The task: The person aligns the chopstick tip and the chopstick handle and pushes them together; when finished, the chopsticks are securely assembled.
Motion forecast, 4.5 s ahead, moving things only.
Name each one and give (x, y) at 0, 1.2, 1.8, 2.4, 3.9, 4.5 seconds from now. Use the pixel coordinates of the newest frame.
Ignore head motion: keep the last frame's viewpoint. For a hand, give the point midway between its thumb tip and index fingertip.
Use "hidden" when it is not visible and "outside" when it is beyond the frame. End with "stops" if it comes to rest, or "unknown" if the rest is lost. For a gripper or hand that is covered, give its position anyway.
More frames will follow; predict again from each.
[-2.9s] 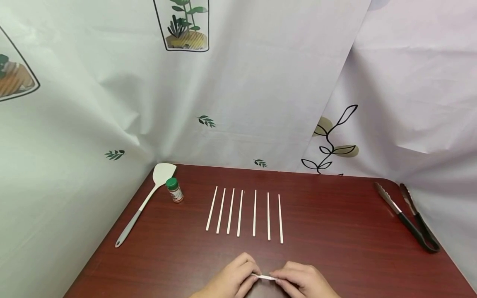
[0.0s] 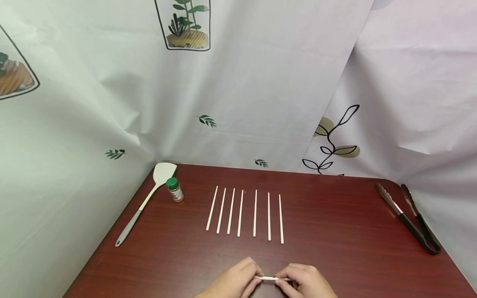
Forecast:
white chopstick handle: (262, 278) (264, 279) (265, 273) (276, 275) (302, 264) (301, 244)
white chopstick tip: (281, 279) (279, 279) (290, 268) (300, 254) (301, 231) (296, 213)
left hand: (260, 282) (263, 282) (263, 278) (271, 294) (305, 275) (302, 249)
right hand: (273, 286) (272, 287) (281, 276) (295, 255) (296, 220) (293, 207)

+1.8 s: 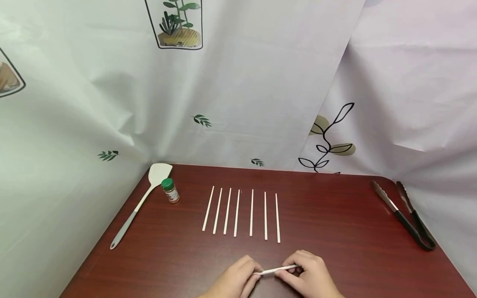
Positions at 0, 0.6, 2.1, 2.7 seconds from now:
white chopstick handle: (261, 273) (272, 275) (299, 263) (298, 243)
white chopstick tip: (286, 267) (296, 253) (297, 230) (292, 212)
left hand: (259, 279) (267, 294) (301, 274) (299, 248)
right hand: (277, 276) (291, 255) (292, 219) (290, 206)

